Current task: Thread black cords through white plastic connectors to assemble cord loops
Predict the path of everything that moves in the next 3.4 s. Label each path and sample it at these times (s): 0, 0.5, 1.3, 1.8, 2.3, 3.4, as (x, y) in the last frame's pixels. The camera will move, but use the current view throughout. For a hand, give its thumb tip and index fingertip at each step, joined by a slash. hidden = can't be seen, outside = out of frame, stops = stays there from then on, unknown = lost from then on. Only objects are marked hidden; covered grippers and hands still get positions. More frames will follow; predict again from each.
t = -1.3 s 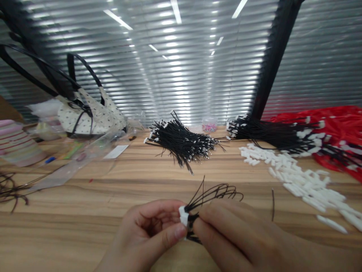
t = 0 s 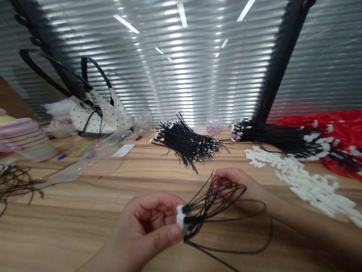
black cord bundle with white connectors: (209, 212) (207, 206) (178, 168) (194, 185) (202, 198) (201, 208)
left hand: (182, 222)/(180, 206) (187, 215)/(185, 204) (165, 173)/(162, 167) (182, 192)/(177, 181) (187, 209)/(184, 196) (192, 213)/(184, 200)
right hand: (214, 193)/(213, 191) (208, 183)/(215, 192) (340, 133)/(282, 132) (222, 200)/(200, 206) (216, 214)/(205, 222) (220, 212)/(214, 232)

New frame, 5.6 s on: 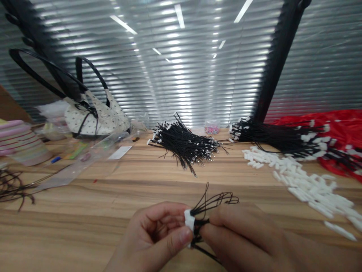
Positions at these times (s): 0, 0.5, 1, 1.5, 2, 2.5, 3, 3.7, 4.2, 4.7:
black cord bundle with white connectors: (203, 213) (180, 177) (171, 173) (193, 187) (196, 208) (198, 208) (197, 209) (198, 210) stops
left hand: (197, 229)/(192, 214) (164, 182)/(161, 178) (162, 174)/(157, 174) (173, 187)/(171, 184) (182, 204)/(183, 198) (181, 207)/(181, 198) (181, 208)/(181, 198) (179, 209)/(178, 199) (180, 210)/(180, 200) (182, 213)/(182, 201)

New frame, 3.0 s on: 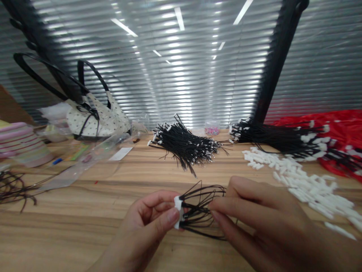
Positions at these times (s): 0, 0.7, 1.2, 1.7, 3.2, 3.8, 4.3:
black cord bundle with white connectors: (197, 209) (198, 210) (197, 211) (197, 212) (204, 215) (200, 217) (202, 219)
left hand: (181, 209)/(181, 199) (180, 210)/(178, 200) (180, 211)/(180, 200) (182, 214)/(182, 202) (199, 224)/(193, 211) (189, 213)/(189, 205) (188, 216)/(194, 207)
right hand: (225, 207)/(222, 228) (223, 209)/(224, 233) (219, 212)/(219, 233) (216, 217)/(212, 235) (210, 225)/(218, 251) (218, 218)/(221, 243) (224, 220)/(229, 247)

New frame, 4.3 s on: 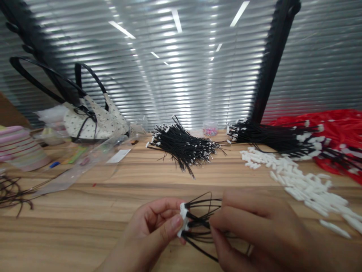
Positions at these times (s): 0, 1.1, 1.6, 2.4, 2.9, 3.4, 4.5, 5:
black cord bundle with white connectors: (199, 220) (197, 218) (202, 207) (197, 215) (195, 215) (195, 219) (197, 221) (196, 212)
left hand: (185, 217)/(191, 208) (180, 210)/(187, 206) (175, 198)/(181, 198) (176, 205)/(183, 201) (181, 213)/(185, 202) (186, 216)/(188, 210) (197, 222)/(195, 219) (185, 213)/(184, 202)
right hand: (220, 220)/(225, 247) (224, 218)/(219, 236) unknown

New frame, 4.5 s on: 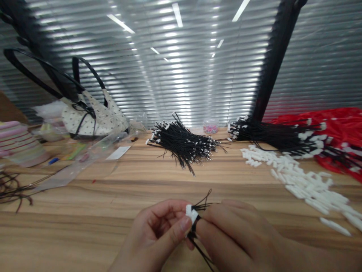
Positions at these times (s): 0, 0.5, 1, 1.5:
black cord bundle with white connectors: (197, 218) (196, 209) (188, 190) (185, 192)
left hand: (197, 219)/(196, 216) (186, 210)/(184, 199) (166, 185)/(171, 180) (169, 191)/(170, 187)
right hand: (213, 232)/(204, 249) (212, 219)/(209, 234) (208, 204)/(208, 214) (203, 193)/(207, 198)

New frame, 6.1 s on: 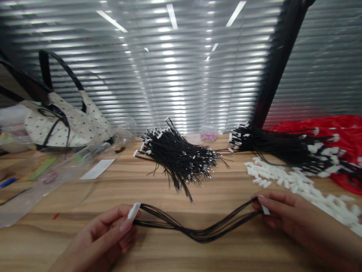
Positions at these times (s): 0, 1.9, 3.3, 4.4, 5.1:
black cord bundle with white connectors: (198, 233) (200, 248) (229, 175) (219, 164) (209, 138)
right hand: (255, 199)/(252, 203) (256, 234)/(248, 223) (214, 207)/(233, 171) (290, 113)/(269, 129) (284, 105)/(288, 121)

